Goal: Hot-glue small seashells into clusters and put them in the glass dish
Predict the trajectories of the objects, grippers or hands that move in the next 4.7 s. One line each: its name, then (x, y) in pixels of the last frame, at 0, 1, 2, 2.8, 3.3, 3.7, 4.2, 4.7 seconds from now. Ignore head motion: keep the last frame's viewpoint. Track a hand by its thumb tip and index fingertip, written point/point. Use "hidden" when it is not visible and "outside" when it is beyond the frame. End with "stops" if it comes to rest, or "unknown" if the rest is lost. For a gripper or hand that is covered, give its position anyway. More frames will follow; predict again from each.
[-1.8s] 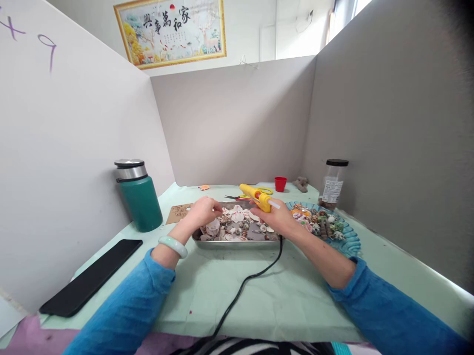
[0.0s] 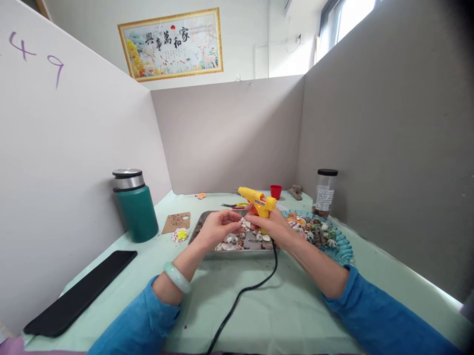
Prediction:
left hand: (245, 224)/(242, 220) (225, 227)/(225, 229) (224, 231)/(223, 234) (223, 230)/(226, 233) (217, 218)/(220, 219) (237, 218)/(233, 215) (242, 220)/(238, 221) (247, 234)/(255, 231)

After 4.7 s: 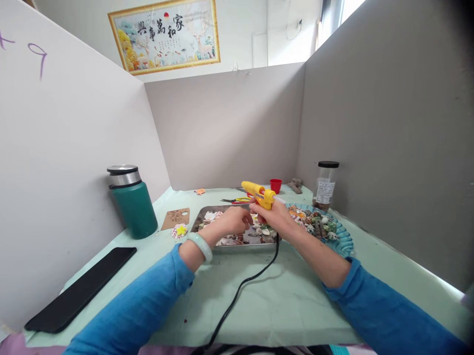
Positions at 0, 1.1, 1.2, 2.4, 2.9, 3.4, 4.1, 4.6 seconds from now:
yellow hot glue gun: (260, 194) (258, 197) (260, 197) (254, 201) (250, 207) (246, 209) (245, 215) (244, 215)
small brownish seashell: hidden (245, 215) (245, 215) (224, 202) stops
left hand: (246, 228)/(254, 225) (248, 221)/(244, 218) (248, 222)/(243, 218) (221, 205)/(225, 205) (218, 204)/(222, 204) (220, 201)/(220, 203) stops
right hand: (251, 206)/(252, 205) (249, 211)/(248, 206) (249, 210)/(249, 206) (245, 213)/(246, 214) (243, 218)/(243, 219) (244, 220)/(246, 220) (250, 223)/(247, 223) (251, 225)/(246, 222)

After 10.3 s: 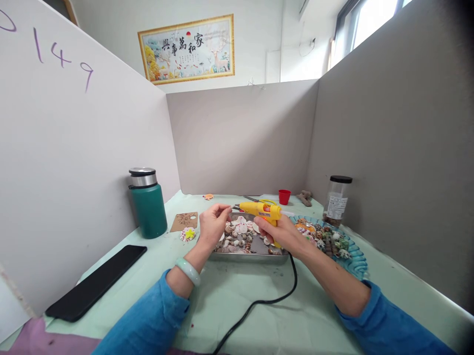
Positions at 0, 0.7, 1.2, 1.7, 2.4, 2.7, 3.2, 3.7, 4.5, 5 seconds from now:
yellow hot glue gun: (264, 211) (263, 211) (255, 221) (251, 228) (251, 228) (251, 229) (261, 229) (268, 241) (256, 237) (256, 237)
right hand: (255, 218)/(263, 232) (256, 218)/(263, 231) (251, 229)/(262, 235) (255, 234)/(259, 233) (258, 234)/(259, 231) (257, 234)/(259, 232) (269, 234)/(270, 230) (262, 234)/(271, 234) (244, 229)/(245, 231) (248, 213)/(250, 219)

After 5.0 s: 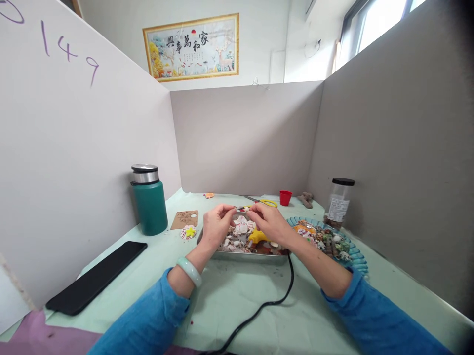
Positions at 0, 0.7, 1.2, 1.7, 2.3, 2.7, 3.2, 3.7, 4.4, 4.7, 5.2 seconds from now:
yellow hot glue gun: (259, 236) (259, 236) (259, 236) (259, 236) (259, 236) (259, 236) (260, 234) (264, 203) (270, 194) (266, 198) (253, 211)
small brownish seashell: (236, 208) (243, 212) (244, 213) (244, 214) (245, 215) (239, 209) (235, 209) (233, 208) (244, 213) (243, 211) (231, 204)
left hand: (235, 211)/(236, 212) (239, 216)/(242, 216) (240, 217)/(243, 218) (241, 220)/(245, 220) (241, 221)/(245, 221) (238, 212)/(239, 213) (235, 207)/(234, 210) (232, 206)/(233, 208) (244, 213)/(241, 216) (242, 214)/(242, 216) (231, 203)/(228, 204)
right hand: (250, 212)/(251, 219) (249, 214)/(251, 220) (250, 215)/(252, 221) (250, 215)/(254, 224) (251, 216)/(253, 222) (254, 210)/(255, 216) (266, 246)/(266, 232) (263, 207)/(265, 202) (257, 205)/(261, 200) (256, 206)/(260, 203) (248, 217)/(251, 218)

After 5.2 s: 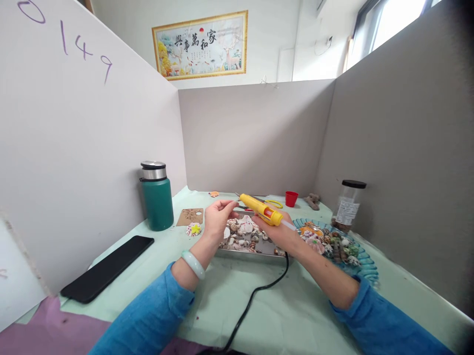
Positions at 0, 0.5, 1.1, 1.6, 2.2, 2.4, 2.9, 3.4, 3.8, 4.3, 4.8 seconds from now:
yellow hot glue gun: (262, 210) (258, 215) (257, 217) (258, 218) (258, 219) (258, 218) (258, 219) (258, 220) (259, 219) stops
right hand: (255, 216)/(257, 217) (257, 220)/(256, 218) (259, 224)/(255, 218) (261, 224)/(257, 217) stops

